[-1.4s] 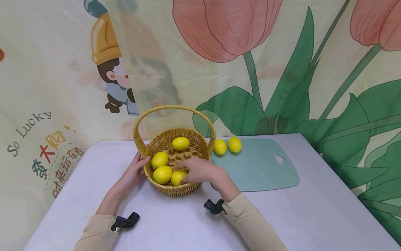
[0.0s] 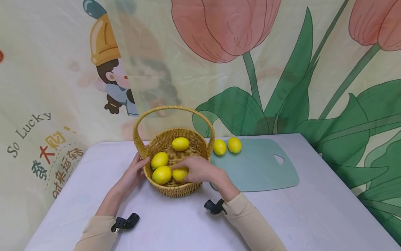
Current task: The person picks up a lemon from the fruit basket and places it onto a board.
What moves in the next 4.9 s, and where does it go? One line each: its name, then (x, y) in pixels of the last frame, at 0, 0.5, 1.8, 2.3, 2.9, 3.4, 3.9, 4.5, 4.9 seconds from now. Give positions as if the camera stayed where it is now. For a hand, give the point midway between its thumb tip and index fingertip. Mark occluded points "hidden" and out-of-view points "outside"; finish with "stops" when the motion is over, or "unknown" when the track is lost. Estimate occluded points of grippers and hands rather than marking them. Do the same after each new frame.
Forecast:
yellow lemon: (180, 174) (185, 164) (231, 137) (241, 133) (247, 137) (248, 143) stops
right hand: (176, 175) (181, 165) (227, 137) (238, 131) (246, 134) (247, 139) (248, 140) (248, 141) (251, 137)

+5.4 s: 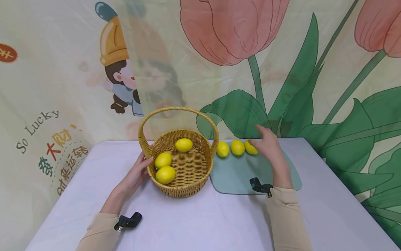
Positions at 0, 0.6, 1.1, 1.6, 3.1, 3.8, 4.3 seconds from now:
right hand: (252, 133) (245, 129) (232, 135) (213, 142) (163, 173) (162, 176) (164, 180)

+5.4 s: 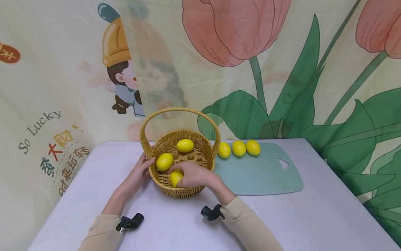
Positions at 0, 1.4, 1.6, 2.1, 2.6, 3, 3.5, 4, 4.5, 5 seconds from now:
yellow lemon: (177, 178) (213, 162) (219, 161) (229, 164) (229, 171) stops
right hand: (173, 180) (206, 162) (211, 163) (221, 165) (223, 171) (222, 171) (220, 168) (219, 168) (221, 164) (218, 162)

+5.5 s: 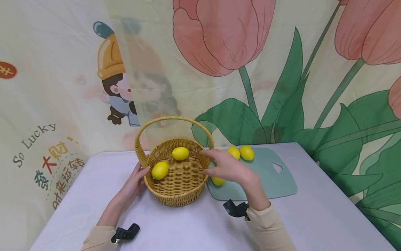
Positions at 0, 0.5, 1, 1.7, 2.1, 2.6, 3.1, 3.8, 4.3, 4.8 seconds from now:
yellow lemon: (180, 153) (180, 153) (180, 153) (180, 154) (179, 154) (179, 158) (177, 165) (181, 165) (180, 164) (186, 160)
right hand: (201, 164) (189, 162) (181, 161) (178, 155) (174, 159) (175, 159) (171, 164) (175, 169) (173, 165) (177, 161)

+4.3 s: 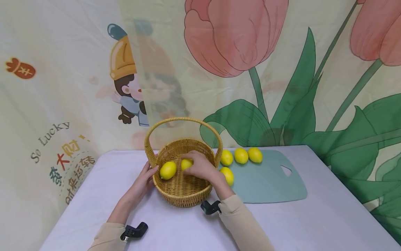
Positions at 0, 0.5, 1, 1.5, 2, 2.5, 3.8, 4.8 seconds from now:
yellow lemon: (188, 165) (194, 160) (202, 161) (210, 166) (222, 170) (234, 171) (242, 176) (241, 176)
right hand: (181, 165) (186, 161) (194, 163) (201, 169) (215, 173) (225, 173) (237, 178) (237, 177)

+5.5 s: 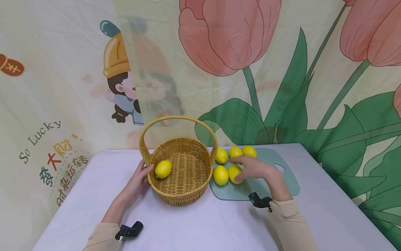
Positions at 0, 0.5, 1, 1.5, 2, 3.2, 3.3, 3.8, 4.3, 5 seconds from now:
yellow lemon: (163, 169) (163, 169) (163, 169) (163, 169) (163, 169) (163, 169) (163, 169) (162, 175) (163, 181) (164, 183)
right hand: (231, 171) (230, 168) (223, 167) (212, 167) (194, 169) (166, 170) (165, 169) (160, 175) (158, 182) (161, 184)

